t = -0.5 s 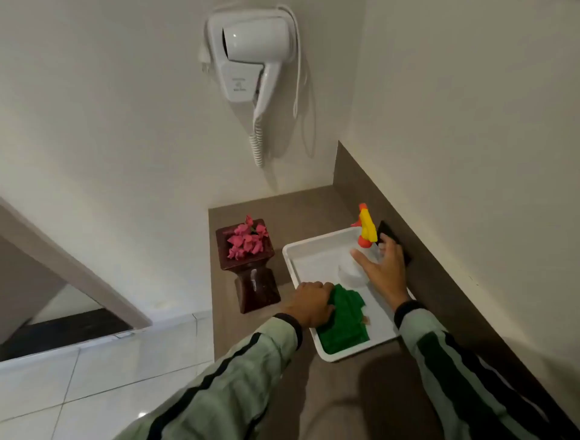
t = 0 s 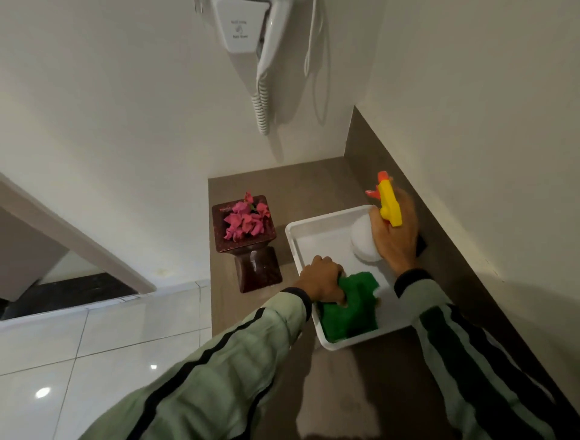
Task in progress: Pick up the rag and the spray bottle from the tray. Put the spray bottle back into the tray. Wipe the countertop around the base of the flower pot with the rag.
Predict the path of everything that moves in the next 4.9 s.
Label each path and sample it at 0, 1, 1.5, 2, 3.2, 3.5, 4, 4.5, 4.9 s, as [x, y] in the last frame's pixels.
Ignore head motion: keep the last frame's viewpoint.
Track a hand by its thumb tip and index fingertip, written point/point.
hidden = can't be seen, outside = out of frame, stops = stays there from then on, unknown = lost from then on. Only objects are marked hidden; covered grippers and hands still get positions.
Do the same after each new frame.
green rag: [349, 307] [192, 361] [221, 364] [257, 368] [257, 274] [240, 290] [264, 279] [217, 296] [253, 270]
white spray bottle with yellow trigger: [375, 227] [346, 354] [375, 259] stops
left hand: [345, 304]/[336, 279] [194, 367]/[179, 344] [212, 358]/[213, 343] [242, 368]/[248, 349] [249, 243]/[232, 189] [250, 244]/[231, 188] [235, 243]/[219, 196] stops
right hand: [376, 207]/[383, 183] [311, 301]/[315, 315] [365, 240]/[376, 238] [263, 400]/[260, 301] [253, 305]/[267, 269] [239, 317]/[237, 279] [259, 298]/[287, 267] [232, 316]/[232, 279] [250, 289]/[274, 256]

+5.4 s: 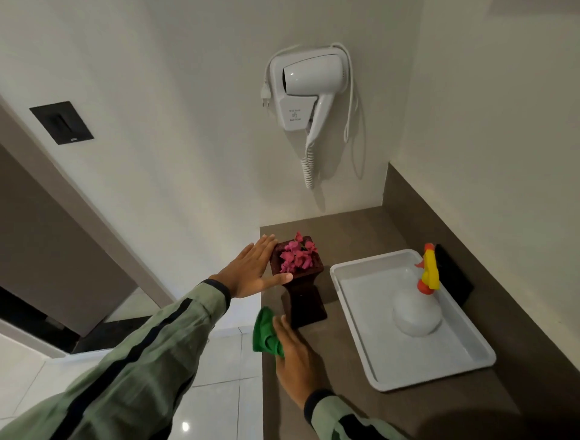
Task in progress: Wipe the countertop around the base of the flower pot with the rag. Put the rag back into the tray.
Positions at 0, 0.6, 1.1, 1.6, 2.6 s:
green rag: [266, 332] [281, 323] [304, 306] [276, 315] [389, 340]
left hand: [291, 275]/[275, 238] [290, 276]/[275, 238] [290, 276]/[275, 238] [290, 276]/[275, 237] [376, 337]/[365, 317]
right hand: [277, 351]/[278, 314] [288, 340]/[290, 306] [303, 325]/[315, 297] [278, 332]/[284, 300] [391, 335]/[418, 324]

